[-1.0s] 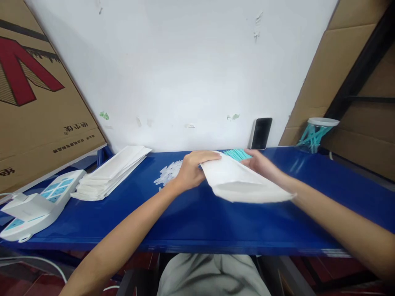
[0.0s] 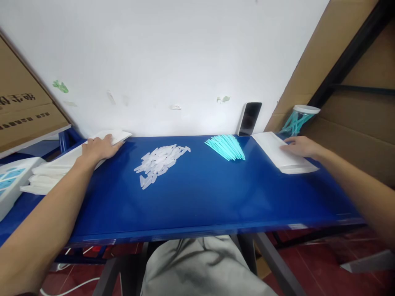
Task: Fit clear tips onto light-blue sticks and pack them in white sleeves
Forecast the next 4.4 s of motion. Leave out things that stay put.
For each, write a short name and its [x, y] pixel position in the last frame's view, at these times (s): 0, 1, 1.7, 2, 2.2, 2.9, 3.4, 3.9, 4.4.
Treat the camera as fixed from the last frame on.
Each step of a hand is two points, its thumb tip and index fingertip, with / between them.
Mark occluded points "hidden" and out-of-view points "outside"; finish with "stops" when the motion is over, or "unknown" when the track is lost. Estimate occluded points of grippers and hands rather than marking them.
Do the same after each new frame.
white padded sleeve: [277, 160] [280, 152] stops
white padded sleeve: [90, 150] [194, 172] [220, 198] [222, 200] stops
left hand: [125, 144]/[111, 141] [196, 185]/[208, 183] [240, 210]/[247, 201] [187, 141]/[191, 149] [155, 133]/[151, 144] [189, 165]/[191, 167] [170, 147]/[174, 150] [183, 156]/[186, 152] [189, 163]/[192, 153]

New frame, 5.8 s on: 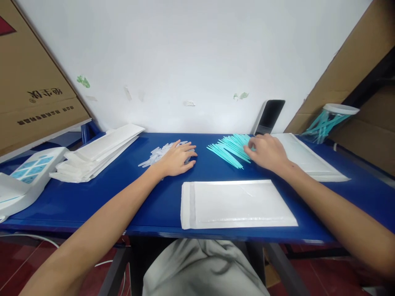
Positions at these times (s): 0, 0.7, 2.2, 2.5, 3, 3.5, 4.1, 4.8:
small bunch of light-blue sticks: [225, 155] [224, 154] [217, 157] stops
left hand: [195, 162]/[197, 157] [202, 158]/[204, 158] [217, 171]/[214, 167] [222, 174]/[223, 168] [222, 178]/[226, 169] [220, 179]/[223, 170] stops
right hand: [246, 146]/[250, 150] [227, 157]/[223, 155] [225, 160]/[216, 158] stops

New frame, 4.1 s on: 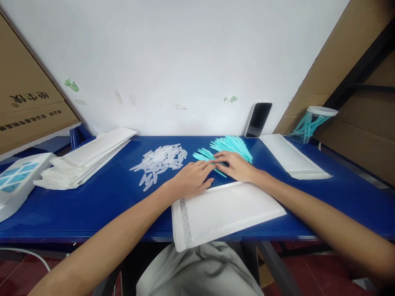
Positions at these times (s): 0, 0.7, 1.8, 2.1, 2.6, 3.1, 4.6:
left hand: [213, 180]/[215, 170] [212, 179]/[213, 171] [211, 176]/[217, 165] stops
right hand: [216, 164]/[210, 165] [218, 164]/[210, 163] [220, 162]/[213, 161] [221, 161]/[213, 161] [223, 161]/[214, 160] [228, 157]/[219, 149] [228, 157]/[219, 155]

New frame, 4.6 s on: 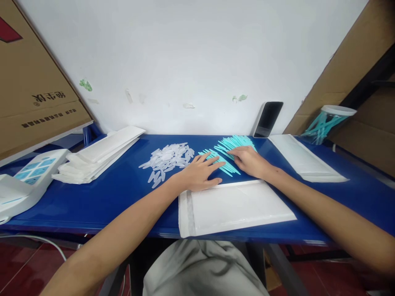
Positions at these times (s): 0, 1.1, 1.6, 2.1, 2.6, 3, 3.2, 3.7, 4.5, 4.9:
light-blue stick: hidden hidden hidden [216, 164] [216, 163] [215, 164] [215, 163] [213, 165] [216, 151] [223, 148]
right hand: [235, 157]/[226, 155] [230, 160]/[221, 159] [228, 160]/[223, 162] [225, 164]/[223, 166] [223, 169]/[218, 165] [223, 168]/[220, 168] [224, 167]/[220, 169] [224, 167]/[221, 169] [231, 156]/[231, 160] [234, 151]/[231, 153]

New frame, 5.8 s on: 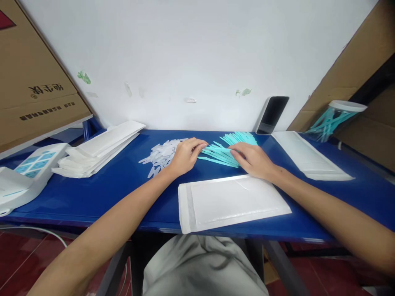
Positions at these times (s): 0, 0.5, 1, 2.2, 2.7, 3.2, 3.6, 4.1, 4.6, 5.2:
light-blue stick: [224, 149] [225, 149] [222, 152] [220, 174] stops
clear plastic tip: [207, 145] [211, 145] [210, 150] [205, 174] stops
clear plastic tip: hidden hidden hidden [186, 156] [190, 156] [200, 160] [203, 160] [204, 162] [207, 165] [207, 155]
left hand: [205, 144]/[208, 147] [208, 150]/[215, 146] [209, 150]/[211, 149] [188, 159]/[190, 158] [189, 157]/[190, 159] [201, 162]/[200, 165] [205, 160]/[203, 164] [203, 160]/[205, 168] [203, 163]/[211, 162] [207, 161]/[208, 158]
right hand: [233, 152]/[226, 152] [233, 152]/[226, 153] [229, 155]/[222, 154] [225, 165]/[224, 167] [228, 164]/[228, 168] [237, 156]/[235, 160] [235, 160]/[236, 165] [234, 161]/[233, 166] [227, 163]/[227, 169] [230, 159]/[226, 159]

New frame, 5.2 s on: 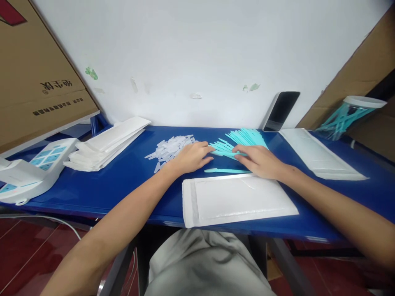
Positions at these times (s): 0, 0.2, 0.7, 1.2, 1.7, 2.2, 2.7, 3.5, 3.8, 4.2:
light-blue stick: [227, 153] [227, 154] [230, 155] [227, 152] [224, 159] [224, 166] stops
clear plastic tip: [212, 151] [213, 152] [217, 153] [213, 152] [210, 161] [211, 166] stops
clear plastic tip: hidden hidden hidden hidden hidden hidden hidden [200, 152] [202, 152] [206, 139]
left hand: [212, 158]/[213, 155] [217, 156]/[211, 156] [222, 155]/[209, 162] [213, 157]/[215, 154] [206, 155]/[211, 159] [205, 156]/[209, 161] [200, 151]/[203, 148] [201, 157]/[201, 156] [200, 155]/[202, 157] [206, 142]/[208, 139]
right hand: [236, 156]/[232, 156] [236, 155]/[233, 158] [234, 155]/[230, 162] [237, 154]/[232, 154] [232, 159]/[227, 161] [233, 158]/[228, 158] [235, 158]/[231, 158] [233, 159]/[233, 162] [235, 159]/[234, 162] [236, 161]/[238, 164]

